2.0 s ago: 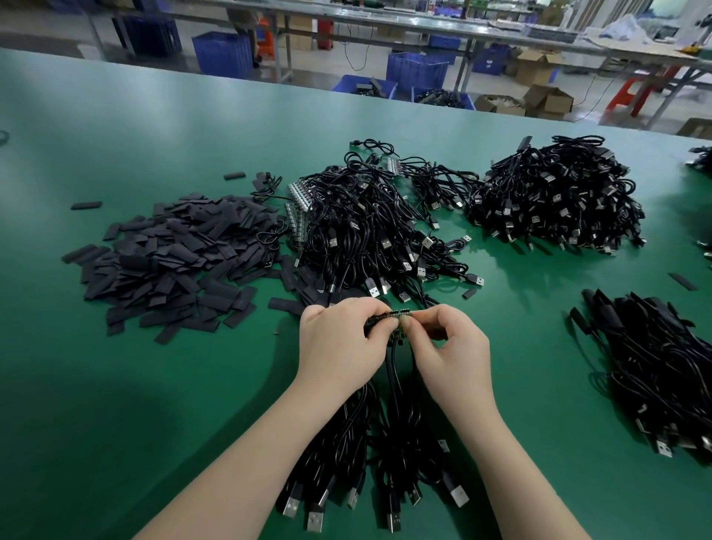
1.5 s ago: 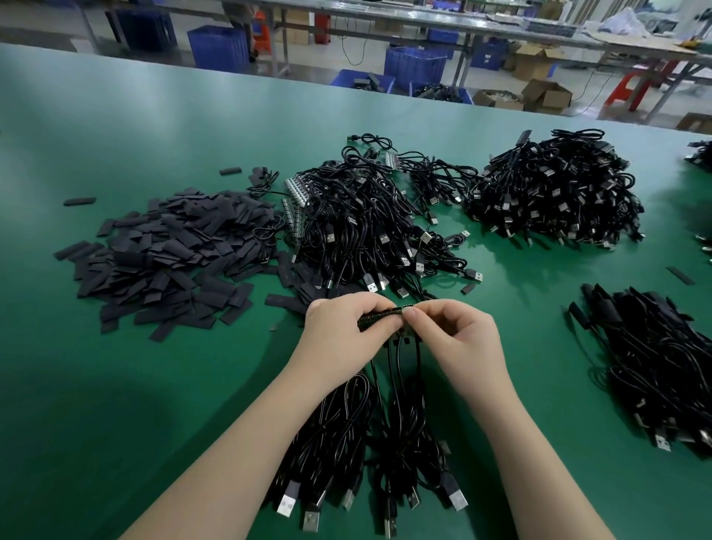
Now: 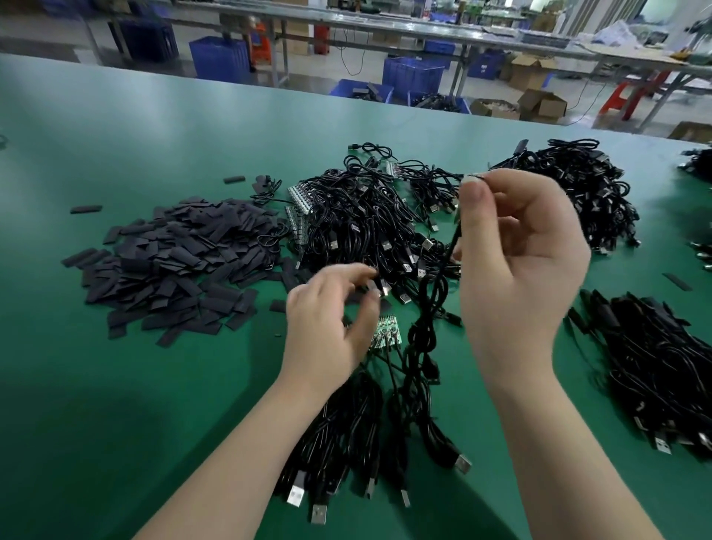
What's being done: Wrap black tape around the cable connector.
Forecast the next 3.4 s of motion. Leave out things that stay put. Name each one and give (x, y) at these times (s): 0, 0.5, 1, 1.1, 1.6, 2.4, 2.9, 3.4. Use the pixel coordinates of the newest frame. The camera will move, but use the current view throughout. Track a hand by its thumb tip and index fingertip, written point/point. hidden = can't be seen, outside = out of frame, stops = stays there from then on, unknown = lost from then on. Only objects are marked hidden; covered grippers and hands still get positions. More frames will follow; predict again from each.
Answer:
coiled black USB cable with small circuit board: (426, 317) (480, 347) (481, 354) (480, 353) (479, 357) (465, 325) hidden hidden
left hand: (375, 284)/(377, 271) (435, 364)/(409, 376) (419, 367)/(422, 369) (424, 375)/(431, 362) (434, 381)/(433, 378) (405, 330)/(413, 341) unknown
right hand: (472, 180)/(475, 185) (623, 237)/(619, 247) (561, 242)/(557, 251) (573, 242)/(568, 250) (589, 245)/(585, 255) (610, 252)/(607, 266) unknown

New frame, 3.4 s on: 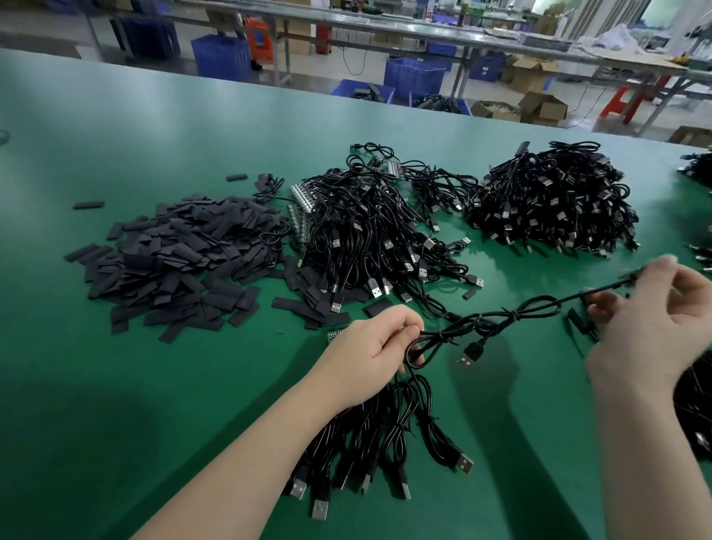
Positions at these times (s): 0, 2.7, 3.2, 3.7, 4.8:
flat black heat-shrink sleeve: hidden hidden hidden (386, 240) (410, 317)

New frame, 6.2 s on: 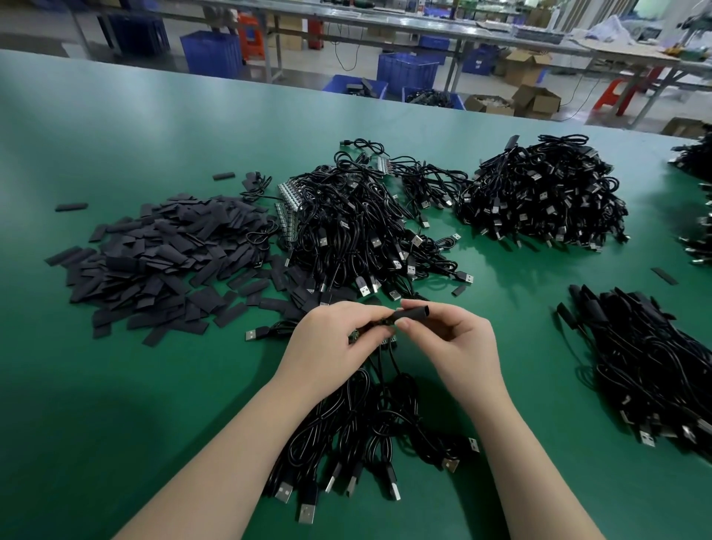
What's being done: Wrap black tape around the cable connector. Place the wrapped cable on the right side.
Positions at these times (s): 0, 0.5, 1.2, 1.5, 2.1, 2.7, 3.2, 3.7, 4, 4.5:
coiled black USB cable with small circuit board: (295, 330) (299, 332) (357, 331) (355, 333) (362, 330) (369, 327) (408, 297) (664, 355) hidden hidden
flat black heat-shrink sleeve: (412, 314) (412, 314) (406, 315) (406, 315) (419, 304) (431, 294) (496, 260) hidden hidden hidden
left hand: (390, 326)/(397, 307) (390, 335)/(401, 293) (385, 325)/(391, 312) (382, 323)/(388, 308) (384, 325)/(390, 306) (398, 332)/(391, 302) (381, 302)/(378, 279) (360, 305)/(377, 288) (372, 322)/(369, 305) (372, 315)/(373, 302)
right hand: (396, 323)/(399, 309) (397, 321)/(395, 313) (403, 313)/(407, 298) (397, 315)/(407, 302) (392, 317)/(408, 280) (411, 305)/(405, 317) (448, 284)/(438, 287) (625, 317)/(642, 321) (522, 285)/(524, 274) (386, 322)/(388, 314)

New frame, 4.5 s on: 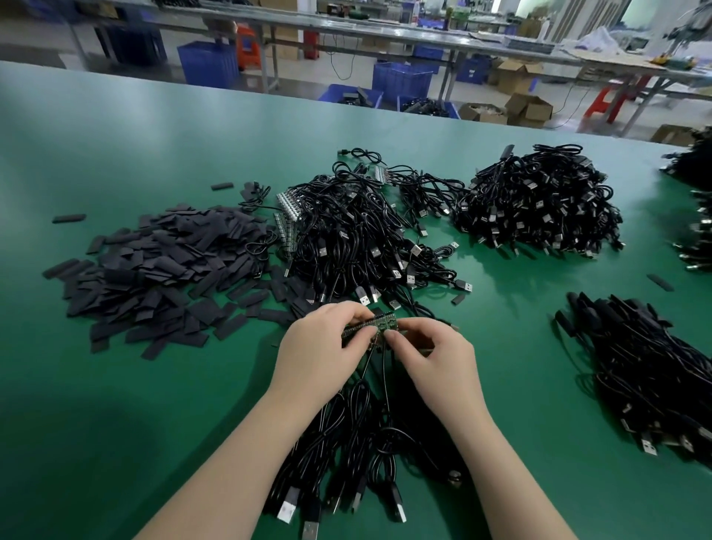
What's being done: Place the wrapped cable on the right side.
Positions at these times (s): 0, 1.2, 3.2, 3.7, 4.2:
circuit board strip with attached black USB cables: (358, 429) (363, 436) (348, 447) stops
coiled black USB cable with small circuit board: hidden (419, 420) hidden hidden (267, 373)
flat black heat-shrink sleeve: hidden hidden hidden (253, 312) (384, 260)
left hand: (373, 325)/(374, 311) (384, 332)/(386, 332) unknown
right hand: (386, 332)/(389, 324) (394, 332)/(399, 338) (259, 305)/(250, 296) (269, 308)/(270, 305) (370, 263)/(375, 245)

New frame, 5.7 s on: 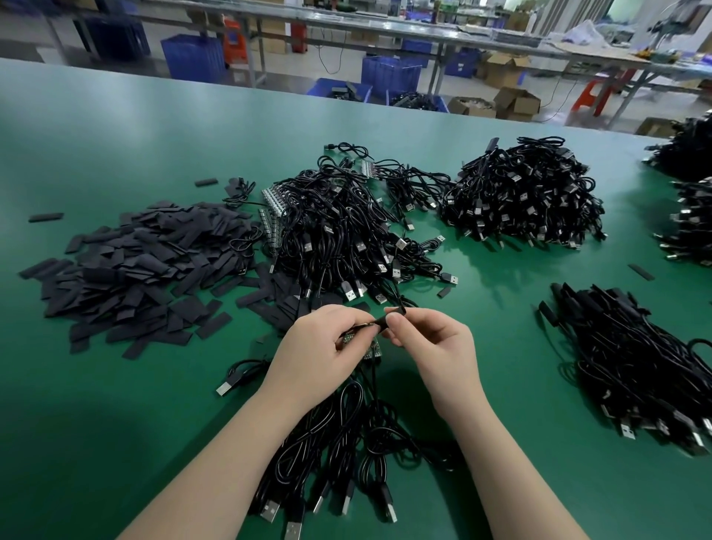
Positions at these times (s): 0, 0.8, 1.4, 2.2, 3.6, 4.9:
coiled black USB cable with small circuit board: (256, 371) (257, 372) (258, 382) (259, 385) (346, 337) (345, 335)
left hand: (371, 328)/(378, 323) (365, 324)/(372, 301) (374, 327)/(387, 295) (376, 333)/(385, 292) (371, 340)/(374, 315) (367, 330)/(373, 316)
right hand: (387, 318)/(384, 314) (400, 310)/(404, 312) (398, 312)/(405, 316) (392, 315)/(406, 316) (391, 317)/(393, 308) (387, 317)/(396, 312)

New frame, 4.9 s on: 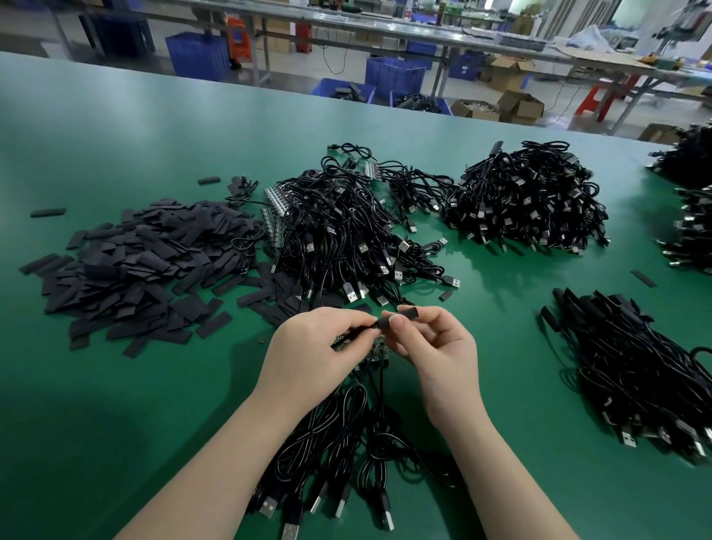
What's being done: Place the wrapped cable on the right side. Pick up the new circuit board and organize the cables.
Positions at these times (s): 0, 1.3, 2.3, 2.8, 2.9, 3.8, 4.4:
circuit board strip with attached black USB cables: (338, 438) (338, 438) (338, 438) (338, 438) (338, 438) (339, 416) (336, 421)
coiled black USB cable with small circuit board: (347, 336) hidden (349, 340) (353, 360) (382, 343) hidden hidden
flat black heat-shrink sleeve: (399, 317) (390, 320) (430, 313) (439, 307) (471, 285) hidden hidden
left hand: (369, 332)/(375, 317) (363, 334)/(377, 309) (371, 337)/(369, 339) (348, 304)/(353, 327) (349, 317)/(351, 327) (349, 329)/(356, 318) (369, 326)/(368, 315)
right hand: (390, 319)/(398, 315) (366, 327)/(365, 324) (371, 329)/(368, 337) (372, 328)/(359, 325) (411, 298)/(397, 302) (378, 328)/(379, 309) (375, 327)/(374, 316)

